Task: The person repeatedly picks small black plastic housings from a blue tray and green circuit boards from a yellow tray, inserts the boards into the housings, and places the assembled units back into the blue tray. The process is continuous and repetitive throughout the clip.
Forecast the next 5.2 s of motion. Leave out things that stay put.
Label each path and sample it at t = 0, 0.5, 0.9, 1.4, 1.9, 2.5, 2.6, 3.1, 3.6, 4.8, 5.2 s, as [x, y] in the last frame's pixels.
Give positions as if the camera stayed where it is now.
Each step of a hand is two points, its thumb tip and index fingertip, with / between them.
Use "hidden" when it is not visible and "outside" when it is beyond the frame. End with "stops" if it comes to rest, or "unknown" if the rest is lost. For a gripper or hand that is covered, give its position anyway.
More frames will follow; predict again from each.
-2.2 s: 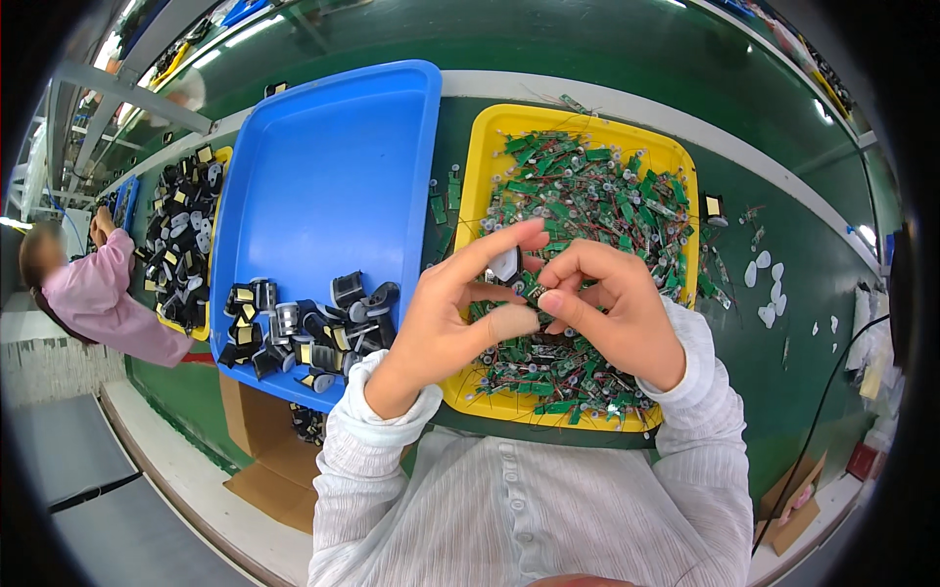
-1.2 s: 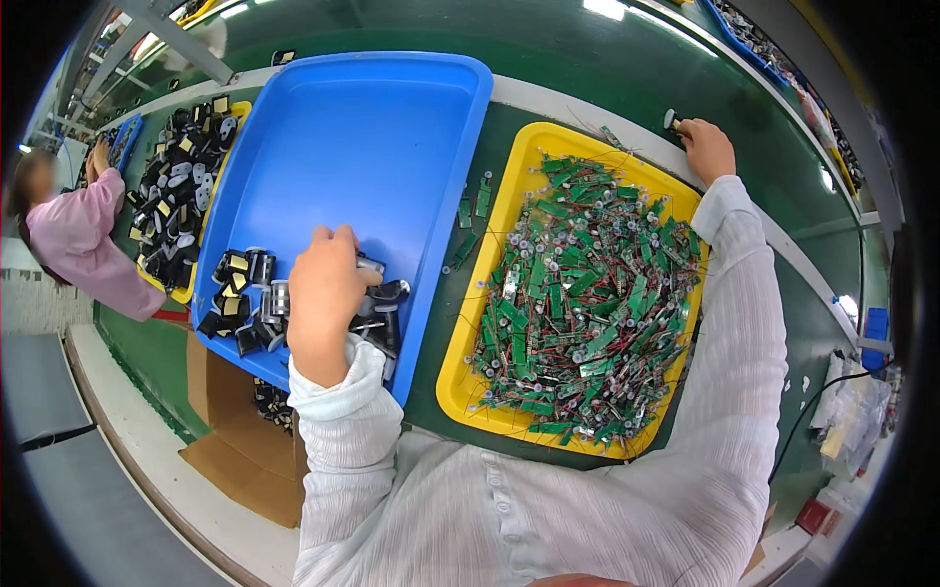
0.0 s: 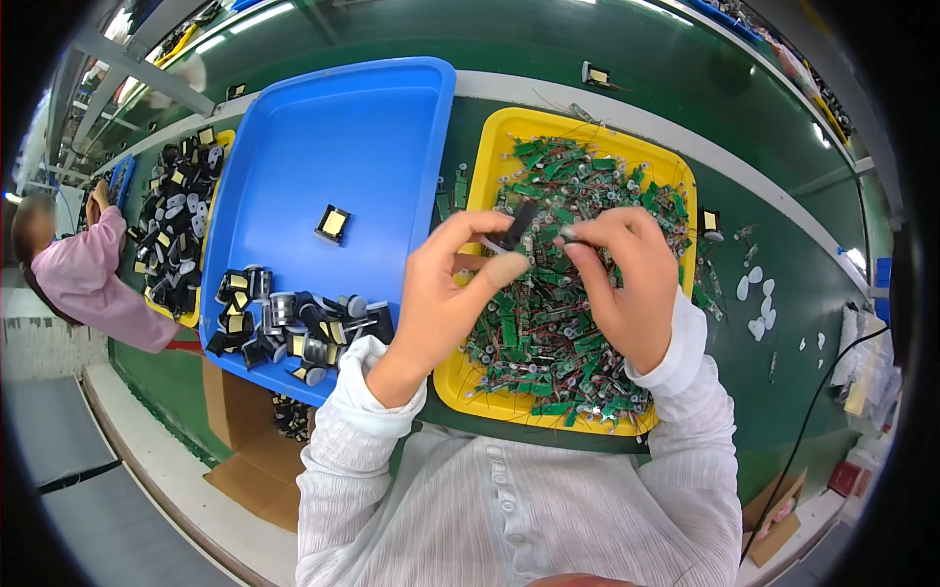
black plastic housing with yellow label: [515, 229] [538, 251] [530, 240] [541, 246] [544, 248] [549, 254] [549, 255] [549, 266] [543, 266] [524, 282] [521, 283]
green circuit board with wires: [564, 235] [545, 281] [539, 291] [552, 289] [552, 290] [548, 294] [547, 295] [547, 291] [542, 294] [557, 291] [547, 295]
left hand: [519, 265]/[508, 226] [541, 302]/[526, 258] [530, 295]/[516, 253] [548, 312]/[530, 261] [547, 308]/[530, 265] [543, 306]/[530, 272] [540, 306]/[530, 273] [540, 308]/[536, 272] [530, 302]/[526, 268] [519, 293]/[530, 247] [526, 301]/[519, 249]
right hand: [587, 248]/[579, 224] [588, 307]/[572, 277] [558, 305]/[541, 289] [559, 290]/[570, 283] [560, 295]/[570, 289] [557, 304]/[569, 295] [556, 309]/[568, 300] [553, 300]/[563, 294] [545, 305]/[551, 298] [567, 302]/[562, 280] [555, 299]/[549, 288]

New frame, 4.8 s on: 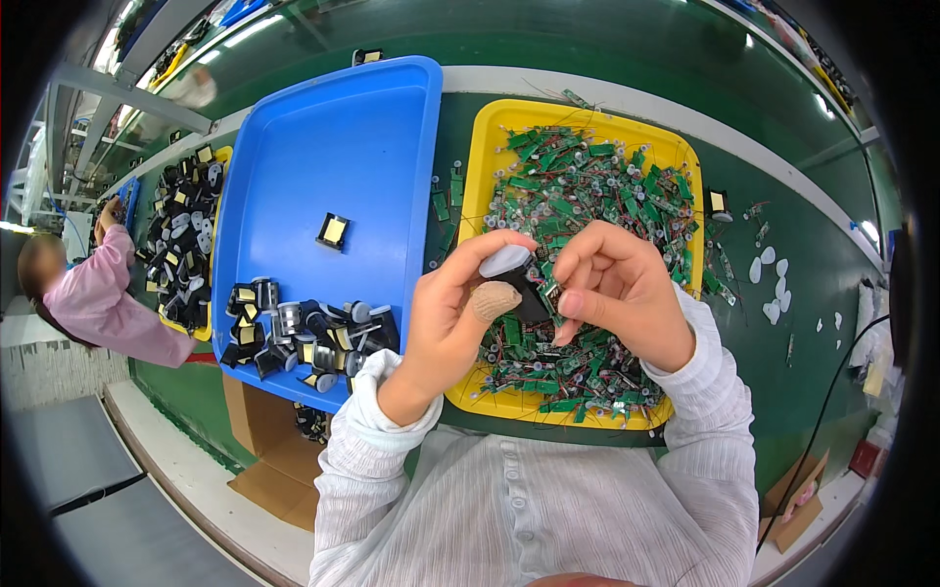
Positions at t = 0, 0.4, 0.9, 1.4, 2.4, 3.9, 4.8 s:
black plastic housing with yellow label: [515, 282] [521, 282] [527, 268] [486, 279] [332, 61] stops
black plastic housing with yellow label: [333, 230] [333, 230] [333, 230] [333, 230] [369, 193] [522, 241] [525, 254]
green circuit board with wires: hidden hidden hidden hidden hidden [530, 280] [514, 293]
left hand: [513, 292]/[521, 244] [520, 300]/[510, 248] [529, 293]/[526, 208] [529, 293]/[524, 223] [384, 206]/[371, 186] [529, 301]/[510, 258] [494, 280]/[507, 255]
right hand: [562, 300]/[556, 276] [550, 296]/[545, 285] [550, 297]/[558, 289] [551, 292]/[542, 279] [606, 119]/[603, 104] [539, 284]/[547, 272] [517, 312]/[530, 286]

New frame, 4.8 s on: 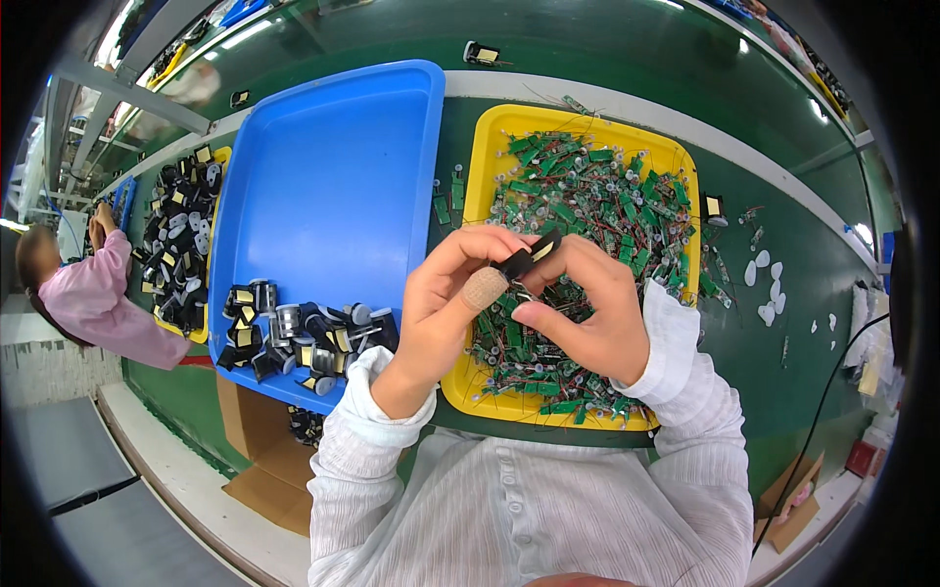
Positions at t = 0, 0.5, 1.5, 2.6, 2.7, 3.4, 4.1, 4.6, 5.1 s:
black plastic housing with yellow label: [532, 255] [542, 247] [504, 256] [505, 276] [506, 276] [511, 283] [507, 284] [511, 290] [516, 266]
green circuit board with wires: [519, 295] [529, 275] [534, 264] [538, 284] [539, 284] [535, 284] stops
left hand: [500, 282]/[512, 257] [518, 282]/[525, 248] [518, 272]/[514, 236] [485, 255]/[511, 234] [484, 254]/[511, 234] [497, 273]/[514, 236] [499, 276]/[517, 243] [503, 279]/[518, 243] [512, 281]/[531, 228]
right hand: [521, 314]/[534, 288] [531, 295]/[547, 282] [539, 278]/[541, 264] [545, 281]/[545, 266] [545, 281]/[544, 266] [541, 290]/[543, 277] [538, 296]/[537, 291] [538, 301]/[537, 302] [535, 289]/[547, 283]

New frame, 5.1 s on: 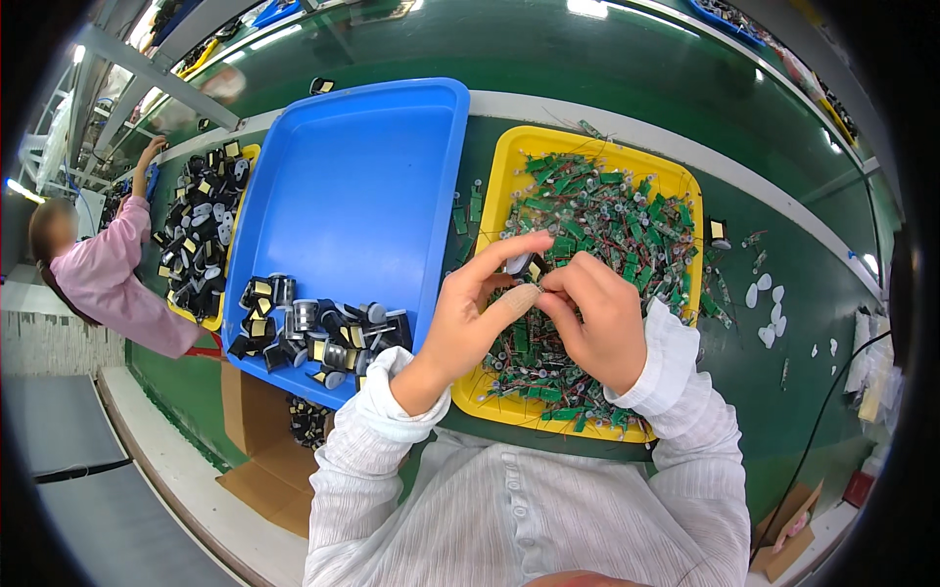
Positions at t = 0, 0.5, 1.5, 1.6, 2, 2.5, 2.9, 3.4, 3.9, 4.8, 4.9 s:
black plastic housing with yellow label: [527, 269] [522, 268] [533, 272] [559, 237] [615, 64] [595, 84] stops
black plastic housing with yellow label: hidden hidden hidden hidden hidden [355, 249] [375, 232] [355, 230] [335, 229] [389, 178] [468, 191]
black plastic housing with yellow label: hidden hidden hidden hidden [277, 259] [352, 230] [361, 210] [353, 161] stops
black plastic housing with grey cap: hidden hidden hidden hidden [304, 261] [381, 226] [389, 199] stops
green circuit board with wires: [539, 288] [536, 290] [578, 300] [631, 278] hidden hidden hidden hidden hidden hidden hidden
left hand: [522, 288]/[542, 241] [525, 292]/[537, 235] [465, 331]/[425, 239] [351, 323]/[299, 259] [330, 301]/[297, 271] [374, 253]/[342, 244] [382, 245]/[362, 228] [383, 230]/[351, 210] [346, 251]/[330, 226] [391, 214]/[385, 182] [457, 219]/[459, 188]
right hand: [543, 298]/[554, 292] [540, 302]/[548, 294] [578, 316]/[585, 299] [623, 294]/[635, 276] [653, 93]/[655, 88] [653, 116]/[648, 95] [669, 273]/[664, 234] [604, 294]/[600, 278] [607, 264]/[603, 251] [622, 232]/[620, 223] [608, 242]/[610, 231]

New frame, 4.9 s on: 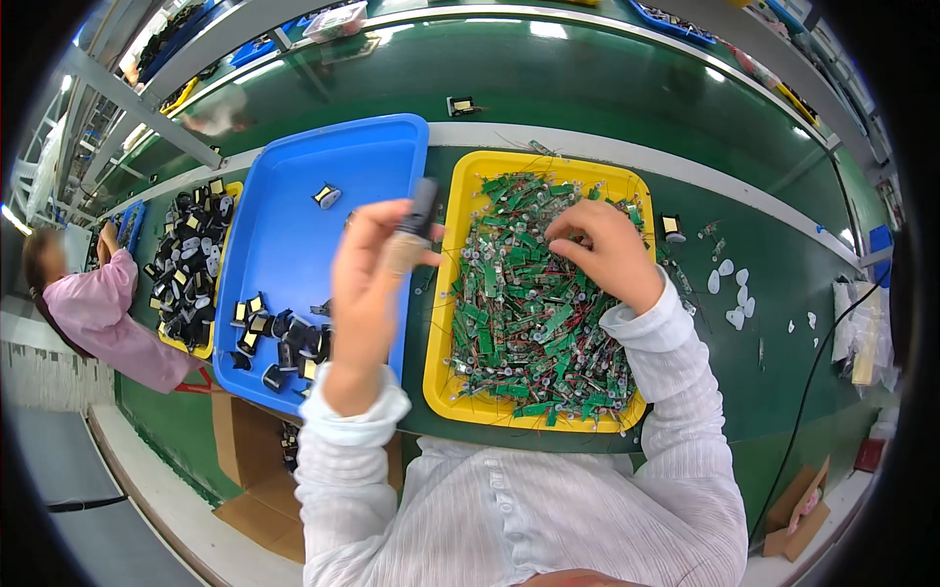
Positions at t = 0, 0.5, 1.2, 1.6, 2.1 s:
black plastic housing with yellow label: [420, 211] [474, 242] [475, 246] [475, 245] [489, 250]
green circuit board with wires: hidden hidden hidden [542, 252] [521, 268]
left hand: [412, 236]/[414, 210] [473, 263]/[467, 243] [482, 273]/[471, 251] [480, 274]/[472, 250] [488, 282]/[482, 247]
right hand: [559, 248]/[560, 238] [522, 264]/[526, 253] [568, 248]/[558, 229] [552, 257]/[547, 235] [517, 278]/[512, 279]

